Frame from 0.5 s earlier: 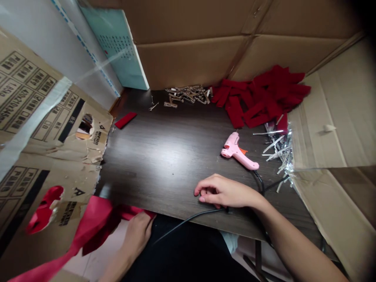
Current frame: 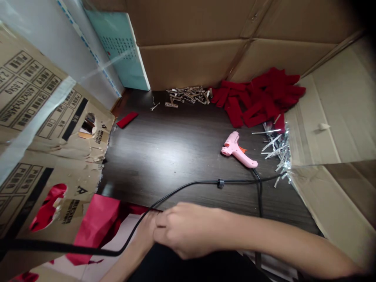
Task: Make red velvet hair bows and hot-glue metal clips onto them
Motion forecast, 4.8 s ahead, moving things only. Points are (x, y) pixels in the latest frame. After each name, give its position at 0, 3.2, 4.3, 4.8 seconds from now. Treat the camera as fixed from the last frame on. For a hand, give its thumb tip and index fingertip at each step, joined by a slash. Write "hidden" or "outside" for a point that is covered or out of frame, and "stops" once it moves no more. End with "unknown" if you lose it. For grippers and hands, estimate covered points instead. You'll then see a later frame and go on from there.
large red velvet bow: (100, 226) hidden (121, 111) (183, 168)
black cable: (173, 193) (199, 154) (225, 233) (209, 173)
right hand: (169, 238)/(165, 238) (214, 158)/(210, 160) (252, 230)/(255, 238) (227, 172)/(221, 169)

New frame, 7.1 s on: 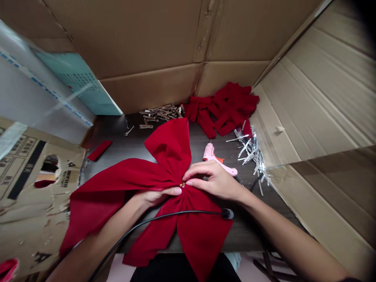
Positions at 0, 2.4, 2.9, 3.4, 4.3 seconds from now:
large red velvet bow: (175, 186) (178, 201) (172, 191) (170, 176) (179, 165)
right hand: (187, 182)/(183, 183) (191, 200)/(191, 207) (192, 180)/(190, 175) (180, 185)/(180, 181) (175, 184)/(186, 176)

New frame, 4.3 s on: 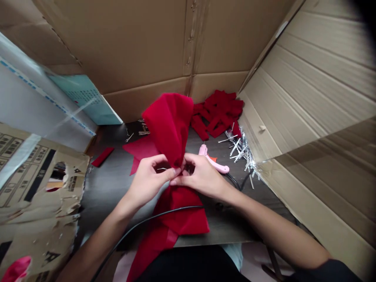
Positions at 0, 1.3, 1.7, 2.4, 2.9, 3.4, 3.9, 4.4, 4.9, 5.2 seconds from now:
large red velvet bow: (174, 163) (155, 167) (162, 166) (165, 169) (166, 170) (174, 175) (178, 176) stops
small red velvet strip: (200, 128) hidden (192, 134) (179, 158) (179, 157) (180, 163) (178, 165) stops
left hand: (180, 169)/(181, 165) (159, 155)/(149, 157) (159, 158)/(160, 152) (165, 165)/(164, 153) (165, 167)/(165, 155) (174, 174)/(176, 159) (180, 177)/(180, 160) (181, 177)/(182, 160) (179, 171)/(179, 161) (179, 172)/(179, 161)

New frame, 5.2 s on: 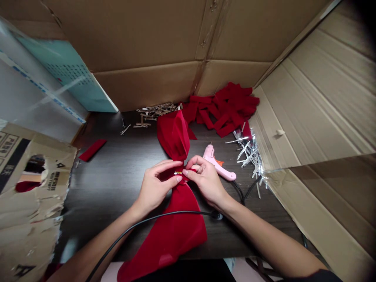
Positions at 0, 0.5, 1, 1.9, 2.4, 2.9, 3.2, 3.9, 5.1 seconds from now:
large red velvet bow: (181, 185) (178, 183) (179, 185) (181, 183) (184, 180) (189, 173) (191, 170) (195, 170) (191, 165)
small red velvet strip: (183, 173) (182, 170) (181, 172) (178, 175) (178, 180) (176, 176) (177, 174) (182, 175) (189, 179)
left hand: (182, 177)/(182, 163) (178, 173)/(177, 161) (180, 175)/(180, 163) (181, 182)/(184, 164) (184, 182)/(189, 166) (190, 183)/(173, 165) (192, 183)/(187, 177) (192, 183)/(190, 179) (185, 186)/(196, 183)
right hand: (181, 170)/(189, 169) (183, 168)/(190, 169) (182, 171)/(189, 172) (182, 180)/(184, 170) (180, 176)/(183, 164) (183, 176)/(186, 169) (185, 173)/(190, 173) (186, 176)/(190, 172) (193, 174)/(194, 172)

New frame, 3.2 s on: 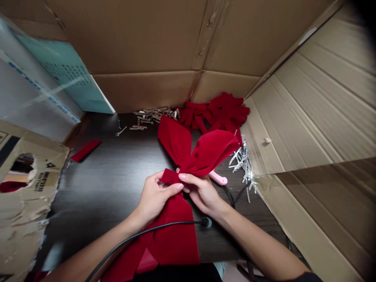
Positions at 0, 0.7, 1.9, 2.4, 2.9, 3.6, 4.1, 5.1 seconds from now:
large red velvet bow: (184, 174) (188, 174) (185, 169) (176, 170) (172, 173) (172, 180) (171, 182) (173, 187)
small red velvet strip: (171, 177) (175, 178) (183, 183) (175, 173) (176, 178) (179, 183) (181, 187) (180, 189)
left hand: (185, 186)/(180, 181) (185, 187)/(183, 183) (178, 190)/(189, 186) (178, 178)/(174, 170) (173, 175)/(171, 180) (175, 180)/(180, 183) (176, 186)/(176, 187) (172, 193)/(178, 193)
right hand: (178, 177)/(183, 177) (180, 179)/(184, 176) (186, 177)/(187, 175) (177, 176)/(184, 165) (176, 179)/(180, 180) (179, 176)/(185, 185) (183, 180)/(188, 190) (178, 190)/(185, 189)

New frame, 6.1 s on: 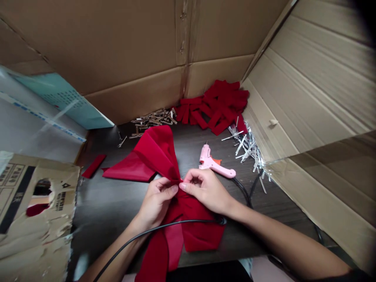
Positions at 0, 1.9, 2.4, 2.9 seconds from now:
large red velvet bow: (176, 186) (164, 210) (169, 207) (173, 190)
small red velvet strip: (179, 187) (185, 211) (184, 207) (184, 194)
right hand: (180, 185)/(186, 190) (190, 204)/(203, 213) (182, 201)/(197, 206) (182, 186)/(196, 195)

